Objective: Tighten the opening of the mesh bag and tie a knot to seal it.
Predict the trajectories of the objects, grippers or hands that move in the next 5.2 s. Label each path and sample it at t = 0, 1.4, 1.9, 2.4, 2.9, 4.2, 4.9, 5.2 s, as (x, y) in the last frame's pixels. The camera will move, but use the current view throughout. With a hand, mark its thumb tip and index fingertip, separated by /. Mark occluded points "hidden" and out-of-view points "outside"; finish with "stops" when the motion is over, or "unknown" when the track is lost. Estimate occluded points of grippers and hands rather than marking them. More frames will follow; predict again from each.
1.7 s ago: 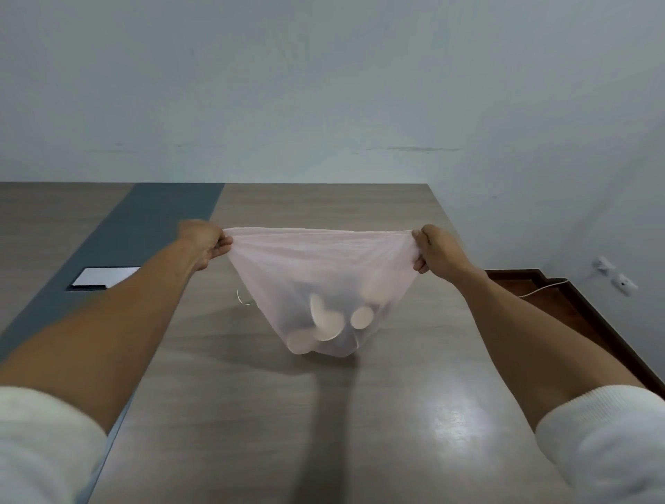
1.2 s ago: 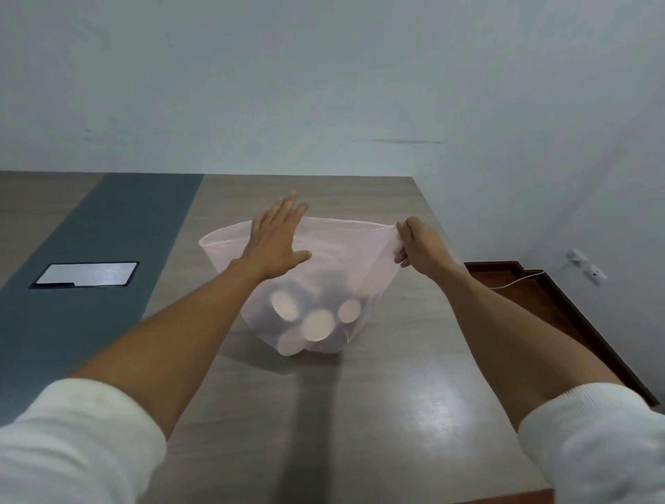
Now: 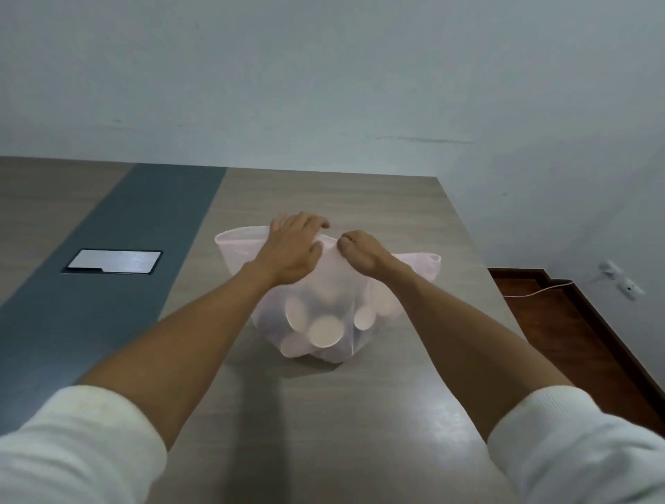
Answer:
pink mesh bag of paper cups: (325, 299) (324, 310) (320, 313) (319, 316) (312, 318) (320, 314) (326, 330) (325, 342)
left hand: (319, 241)/(324, 228) (315, 267)/(315, 285) (312, 273)/(310, 288) (321, 295)/(319, 308) (282, 295)/(239, 244) (328, 266)/(303, 259) (333, 279)/(328, 257) (329, 279)/(335, 281)
right hand: (345, 243)/(348, 257) (342, 282)/(349, 288) (370, 303)/(374, 289) (341, 273)/(340, 275) (318, 300)/(350, 280) (347, 265)/(351, 264) (352, 285)/(346, 268) (342, 281)/(344, 278)

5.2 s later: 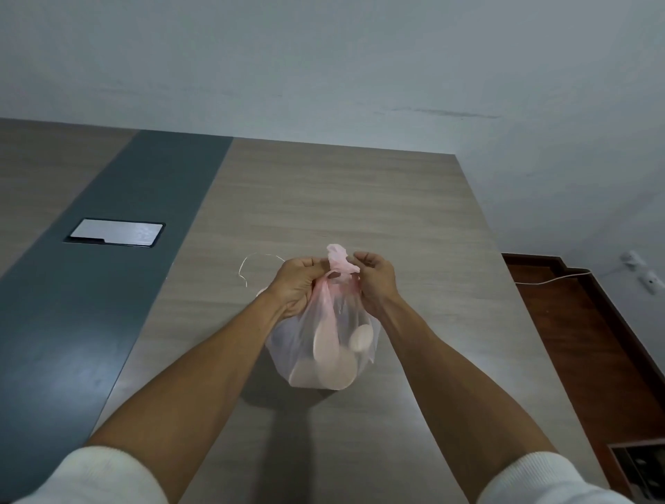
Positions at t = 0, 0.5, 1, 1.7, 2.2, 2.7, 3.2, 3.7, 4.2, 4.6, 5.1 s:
pink mesh bag of paper cups: (325, 328) (320, 342) (319, 337) (329, 340) (327, 330) (323, 326) (332, 334) stops
left hand: (332, 264)/(338, 265) (332, 270)/(336, 265) (329, 263)/(320, 276) (340, 283)/(316, 281) (337, 271)/(308, 273) (301, 288)/(272, 297) (329, 264)/(324, 276) (325, 273)/(327, 272) (329, 275)/(329, 284) (326, 268)/(335, 273) (323, 282)/(324, 277)
right hand: (346, 265)/(349, 262) (332, 277)/(343, 258) (336, 265)/(331, 267) (348, 243)/(350, 263) (332, 286)/(330, 287) (368, 303)/(384, 312) (336, 285)/(338, 280) (351, 269)/(348, 270) (342, 282)/(334, 279) (350, 277)/(335, 273) (343, 279)/(338, 281)

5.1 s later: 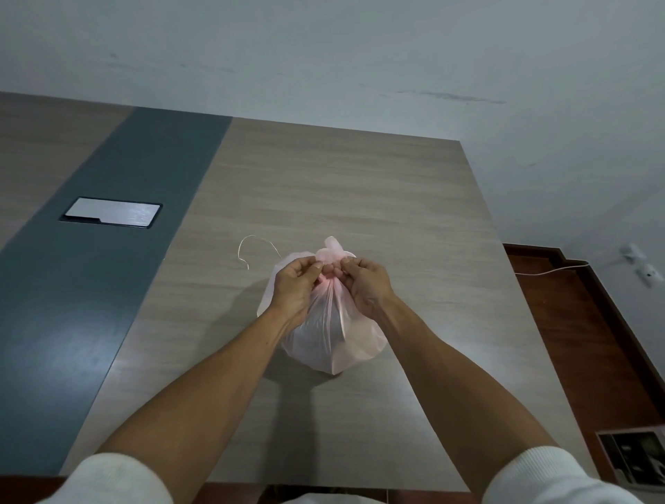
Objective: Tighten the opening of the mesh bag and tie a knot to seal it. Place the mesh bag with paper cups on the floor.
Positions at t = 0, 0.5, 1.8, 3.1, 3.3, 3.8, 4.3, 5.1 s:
pink mesh bag of paper cups: (328, 317) (322, 319) (322, 326) (308, 310) (303, 310) (310, 312) (465, 346) outside
left hand: (322, 267)/(323, 262) (330, 266)/(322, 256) (320, 278)/(313, 280) (300, 272)/(278, 267) (288, 278)/(263, 260) (269, 289)/(276, 291) (422, 305)/(419, 302) outside
right hand: (342, 264)/(337, 266) (324, 265)/(323, 262) (329, 272)/(331, 272) (337, 278)/(343, 281) (338, 280)/(355, 265) (364, 302)/(361, 302) (535, 374)/(521, 365) outside

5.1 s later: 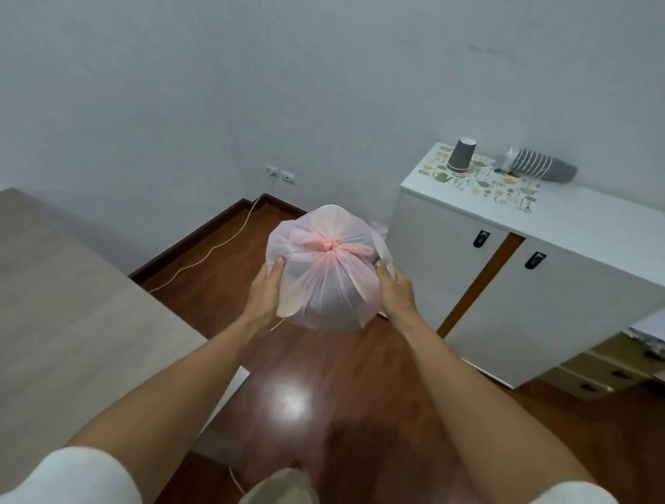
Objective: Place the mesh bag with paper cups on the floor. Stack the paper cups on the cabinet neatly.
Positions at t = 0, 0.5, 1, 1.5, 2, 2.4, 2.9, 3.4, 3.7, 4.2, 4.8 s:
pink mesh bag of paper cups: (328, 268) (341, 202) (329, 170) (325, 162) (329, 212) (333, 241) (338, 252) stops
left hand: (283, 255)/(289, 256) (307, 177)/(311, 184) (301, 143)/(305, 150) (303, 136)/(306, 144) (311, 193)/(314, 199) (319, 222)/(321, 227) (325, 235)/(327, 239) (324, 225)/(324, 229) (322, 193)/(319, 196) (335, 143)/(333, 148) (408, 136)/(403, 140)
right hand: (378, 262)/(377, 264) (376, 187)/(375, 194) (357, 154)/(357, 164) (348, 156)/(347, 153) (344, 212)/(347, 214) (342, 247)/(348, 250) (344, 259)/(350, 260) (340, 242)/(339, 241) (340, 208)/(336, 206) (353, 164)/(350, 163) (437, 156)/(434, 155)

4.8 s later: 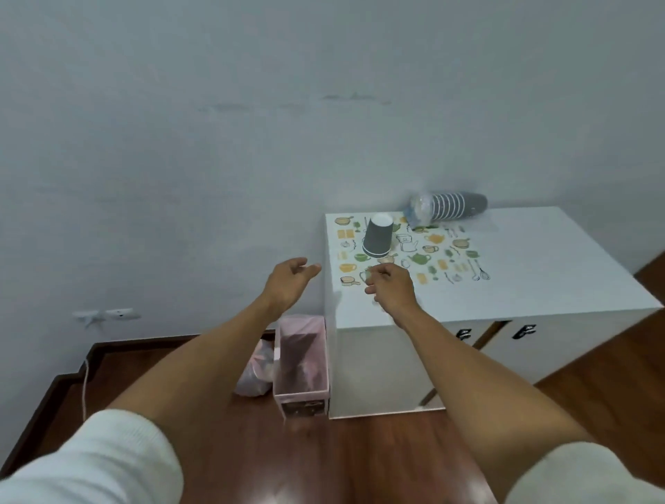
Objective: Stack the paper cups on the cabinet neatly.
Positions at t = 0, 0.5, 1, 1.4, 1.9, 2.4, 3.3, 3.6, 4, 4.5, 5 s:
short stack of gray paper cups: (437, 207) (437, 207) (437, 207) (437, 207) (438, 211) (443, 216) (447, 228) (446, 231) (450, 220) (407, 172) (383, 205)
short stack of gray paper cups: (467, 205) (467, 205) (467, 205) (467, 205) (455, 211) (469, 221) (473, 226) (476, 225) (473, 221) (445, 217) (438, 226)
clear plastic cup sleeve: (445, 208) (445, 208) (445, 208) (445, 208) (445, 212) (449, 225) (454, 232) (464, 230) (461, 227) (435, 223) (429, 231)
left hand: (319, 266)/(306, 262) (421, 258)/(402, 254) (443, 223)/(422, 220) (430, 210)/(412, 207) (432, 202)/(434, 206) (429, 211)/(429, 203) (455, 238)/(442, 216) (445, 242)/(433, 213) (456, 228)/(438, 212) (426, 190)/(397, 174) (401, 224)/(375, 206)
right hand: (377, 278)/(370, 277) (476, 266)/(466, 266) (491, 236)/(484, 230) (480, 217)/(480, 204) (468, 219)/(466, 194) (498, 224)/(482, 212) (490, 236)/(463, 214) (501, 233)/(483, 221) (494, 228)/(480, 216) (468, 226)/(458, 215) (465, 230)/(448, 219)

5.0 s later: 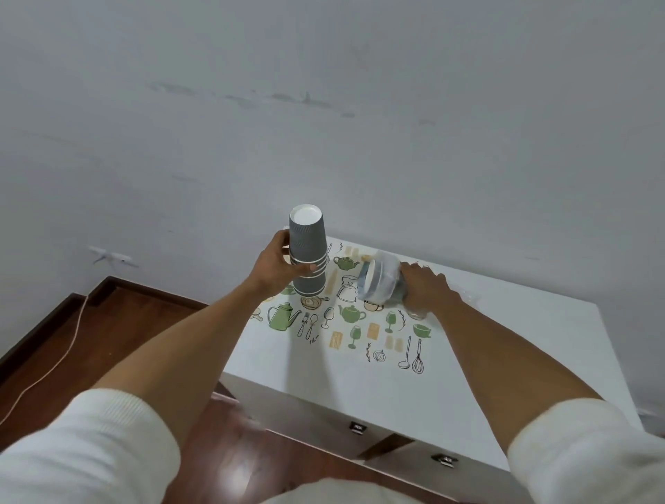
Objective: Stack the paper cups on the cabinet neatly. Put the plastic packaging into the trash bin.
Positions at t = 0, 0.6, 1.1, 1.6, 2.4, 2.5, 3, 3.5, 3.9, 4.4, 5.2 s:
short stack of gray paper cups: (308, 239) (307, 263) stops
short stack of gray paper cups: (382, 283) (384, 289) (391, 301) (389, 289) (296, 199) (296, 204) (307, 230) stops
clear plastic cup sleeve: (389, 282) (393, 288) (415, 297) (412, 291) (374, 275) (371, 277) (371, 290) (354, 327) (302, 353) (215, 324) (133, 337)
left hand: (315, 269)/(298, 237) (355, 304)/(347, 294) (383, 317)/(381, 277) (390, 293)/(377, 277) (312, 232)/(296, 200) (310, 237)/(295, 205) (310, 267)/(289, 234) (331, 337)/(317, 313) (264, 347)/(269, 351) (143, 289)/(192, 320) (100, 339)/(114, 329)
right hand: (418, 299)/(406, 276) (407, 314)/(401, 264) (449, 301)/(437, 296) (425, 298)/(421, 266) (364, 290)/(395, 265) (360, 291)/(392, 268) (356, 303)/(393, 281) (374, 320)/(361, 312) (318, 375)/(331, 334) (218, 306)/(213, 301) (132, 337)/(150, 333)

